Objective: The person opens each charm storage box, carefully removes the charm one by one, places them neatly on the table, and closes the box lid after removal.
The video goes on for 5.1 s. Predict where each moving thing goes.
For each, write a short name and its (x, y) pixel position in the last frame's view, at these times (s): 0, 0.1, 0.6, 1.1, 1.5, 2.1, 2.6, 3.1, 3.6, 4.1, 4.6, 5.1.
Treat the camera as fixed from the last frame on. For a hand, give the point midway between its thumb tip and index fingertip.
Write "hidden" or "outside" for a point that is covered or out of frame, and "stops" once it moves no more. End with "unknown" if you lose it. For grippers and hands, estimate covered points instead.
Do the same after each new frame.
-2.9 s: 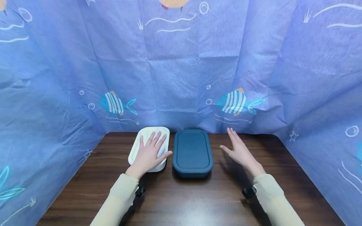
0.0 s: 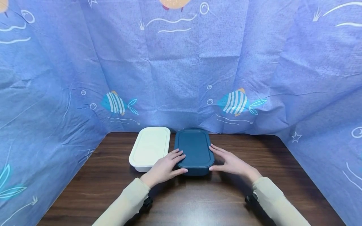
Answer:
dark blue box lid: (194, 148) (194, 147) (194, 146) (194, 146) (194, 146) (194, 146) (193, 146) (193, 145) (192, 142) (191, 140) (192, 134) (190, 135)
left hand: (186, 164) (186, 163) (187, 161) (188, 162) (190, 163) (190, 163) (191, 164) (191, 162) (190, 157) (188, 153) (191, 153) (186, 149)
right hand: (210, 158) (209, 157) (209, 156) (209, 156) (209, 156) (207, 157) (207, 162) (207, 159) (207, 149) (206, 141) (205, 134) (204, 132)

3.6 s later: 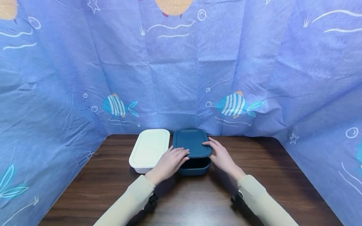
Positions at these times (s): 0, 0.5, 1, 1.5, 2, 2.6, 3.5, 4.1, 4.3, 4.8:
dark blue box lid: (191, 143) (189, 142) (190, 135) (188, 136) (189, 139) (181, 138) (177, 167) (175, 186) (174, 191) (169, 199)
left hand: (189, 157) (186, 154) (189, 153) (184, 149) (175, 152) (161, 149) (153, 150) (156, 167) (156, 174) (159, 181)
right hand: (206, 150) (204, 143) (203, 135) (202, 132) (213, 125) (216, 125) (207, 151) (200, 169) (199, 174) (191, 181)

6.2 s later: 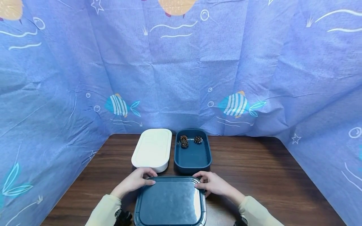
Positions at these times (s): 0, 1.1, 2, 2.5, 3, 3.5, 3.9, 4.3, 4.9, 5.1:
left hand: (156, 181) (159, 183) (159, 183) (160, 169) (141, 150) (132, 146) (135, 151) (137, 154) (139, 159) (139, 160)
right hand: (192, 183) (197, 188) (198, 189) (194, 175) (180, 157) (172, 155) (169, 160) (167, 163) stops

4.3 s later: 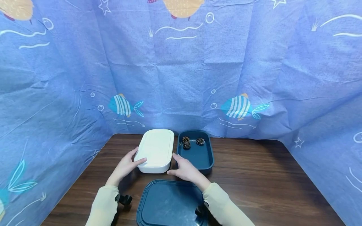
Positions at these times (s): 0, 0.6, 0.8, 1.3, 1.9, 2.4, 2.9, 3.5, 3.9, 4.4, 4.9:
white box lid: (155, 148) (155, 148) (156, 148) (155, 148) (155, 146) (155, 144) (157, 140) (171, 142) (175, 143) (175, 138) (166, 140)
left hand: (140, 154) (142, 159) (142, 160) (142, 159) (143, 156) (143, 154) (144, 151) (152, 153) (154, 154) (154, 155) (150, 151)
right hand: (170, 163) (168, 165) (167, 164) (167, 159) (168, 156) (170, 155) (171, 147) (190, 133) (197, 132) (195, 134) (191, 137)

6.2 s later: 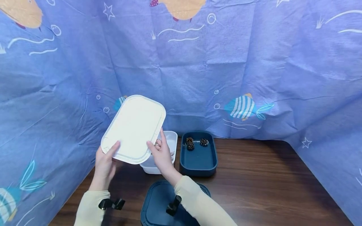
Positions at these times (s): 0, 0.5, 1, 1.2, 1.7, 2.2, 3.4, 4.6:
white box lid: (134, 129) (116, 137) (113, 151) (112, 157) (113, 166) (114, 169) stops
left hand: (117, 139) (94, 140) (90, 154) (90, 159) (92, 171) unknown
right hand: (155, 135) (134, 150) (124, 168) (122, 172) (122, 180) (120, 184) (121, 185) (148, 134)

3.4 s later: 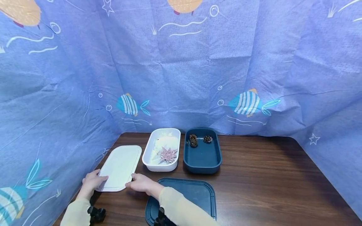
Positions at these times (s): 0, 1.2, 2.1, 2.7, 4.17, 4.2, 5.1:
left hand: (100, 176) (129, 145) (147, 156) stops
right hand: (125, 183) (150, 132) (158, 124) (159, 141) (160, 153) (160, 153) (161, 148)

